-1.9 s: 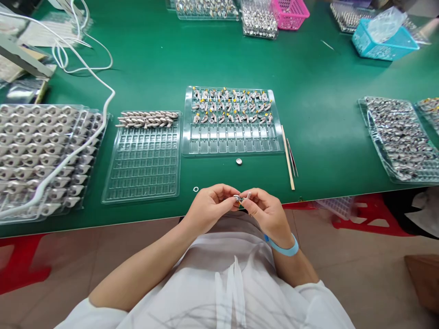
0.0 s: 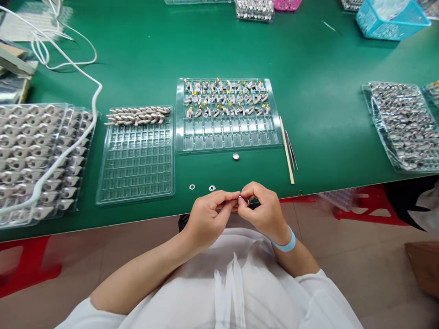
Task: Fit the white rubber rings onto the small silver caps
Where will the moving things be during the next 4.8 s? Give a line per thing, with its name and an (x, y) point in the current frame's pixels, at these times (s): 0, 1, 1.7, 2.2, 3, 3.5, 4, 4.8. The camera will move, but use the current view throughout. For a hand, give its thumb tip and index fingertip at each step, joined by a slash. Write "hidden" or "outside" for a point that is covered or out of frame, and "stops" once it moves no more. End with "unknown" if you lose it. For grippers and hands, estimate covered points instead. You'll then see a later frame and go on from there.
left hand: (235, 201)/(244, 198) (245, 204)/(245, 200) (243, 205)/(242, 203) (242, 205)/(240, 202) (237, 204)/(237, 203) (236, 202)/(237, 200) (241, 201)/(243, 200) (246, 205)/(245, 196)
right hand: (243, 200)/(245, 203) (249, 206)/(248, 203) (250, 211)/(249, 204) (250, 207)/(249, 199) (246, 208)/(243, 199) (247, 203)/(241, 195) (246, 200)/(243, 197) (245, 200)/(244, 196)

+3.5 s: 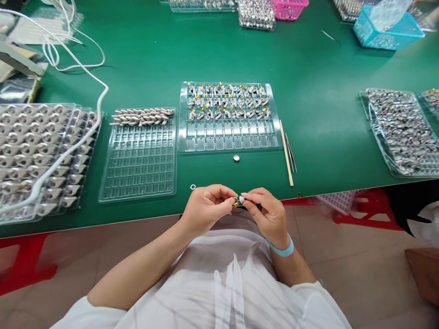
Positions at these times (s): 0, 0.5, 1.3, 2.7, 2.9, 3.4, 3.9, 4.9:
left hand: (237, 202)/(237, 200) (241, 201)/(243, 200) (246, 205)/(245, 196) (236, 199)/(239, 194) (237, 199)/(241, 195) (240, 201)/(243, 193) (238, 203)/(244, 196) (241, 205)/(249, 200)
right hand: (247, 204)/(242, 196) (246, 201)/(243, 197) (245, 200)/(244, 196) (246, 207)/(240, 202) (246, 205)/(241, 203) (247, 209)/(240, 206) (249, 204)/(245, 205) (249, 201)/(246, 204)

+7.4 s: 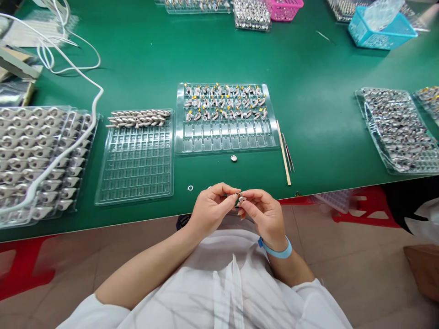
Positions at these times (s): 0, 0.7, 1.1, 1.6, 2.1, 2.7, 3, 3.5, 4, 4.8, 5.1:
left hand: (240, 197)/(239, 196) (236, 199)/(236, 200) (238, 203)/(238, 203) (241, 201)/(243, 205) (240, 204)/(241, 203) (239, 203)/(238, 205) (239, 202)/(237, 205) (238, 199)/(235, 206) (241, 197)/(235, 206) (238, 206)/(243, 200) (236, 206)/(245, 206)

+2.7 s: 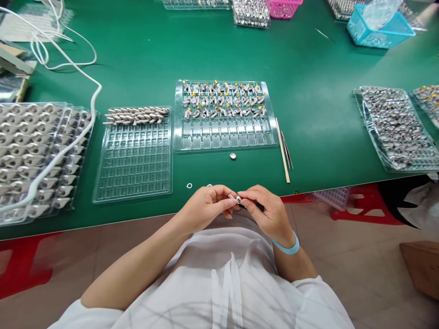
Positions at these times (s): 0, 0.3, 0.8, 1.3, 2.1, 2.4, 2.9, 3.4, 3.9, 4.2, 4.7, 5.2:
left hand: (238, 200)/(237, 202) (238, 199)/(236, 203) (237, 196)/(235, 203) (240, 194)/(234, 203) (237, 203)/(243, 197) (235, 203)/(245, 203) (232, 204)/(244, 205) stops

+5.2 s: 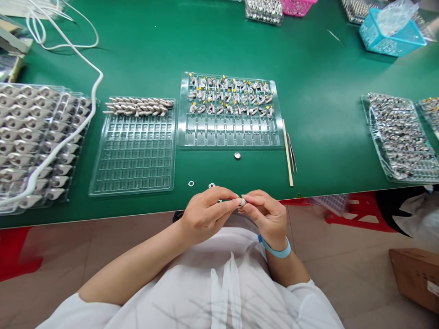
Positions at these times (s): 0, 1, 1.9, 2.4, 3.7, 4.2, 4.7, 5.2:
right hand: (246, 206)/(244, 199) (246, 208)/(244, 201) (245, 209)/(244, 200) (246, 210)/(244, 201) (240, 206)/(237, 203) (237, 205)/(232, 196) (241, 204)/(234, 193) (240, 209)/(233, 196)

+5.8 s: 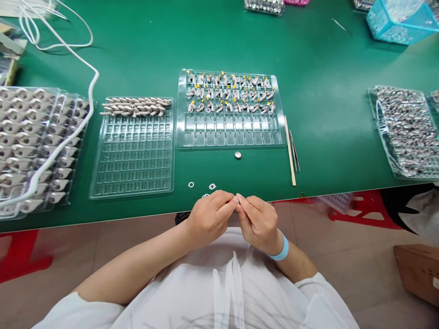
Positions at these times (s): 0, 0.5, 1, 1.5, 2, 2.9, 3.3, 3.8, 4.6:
small silver part with yellow tab: (237, 201) (233, 191) (236, 196) (239, 201) (239, 201) (238, 203) (238, 204) stops
left hand: (230, 205)/(240, 205) (235, 195)/(236, 185) (232, 199)/(237, 195) (233, 204)/(241, 205) (231, 205)/(241, 206) (230, 206)/(238, 209) (230, 207)/(238, 210) (231, 211)/(241, 212) (228, 210)/(240, 212)
right hand: (241, 209)/(234, 197) (242, 207)/(235, 186) (240, 204)/(234, 194) (242, 209)/(237, 195) (244, 208)/(237, 192) (242, 210)/(233, 196) (242, 211)/(234, 195) (243, 216)/(236, 198) (243, 213)/(236, 199)

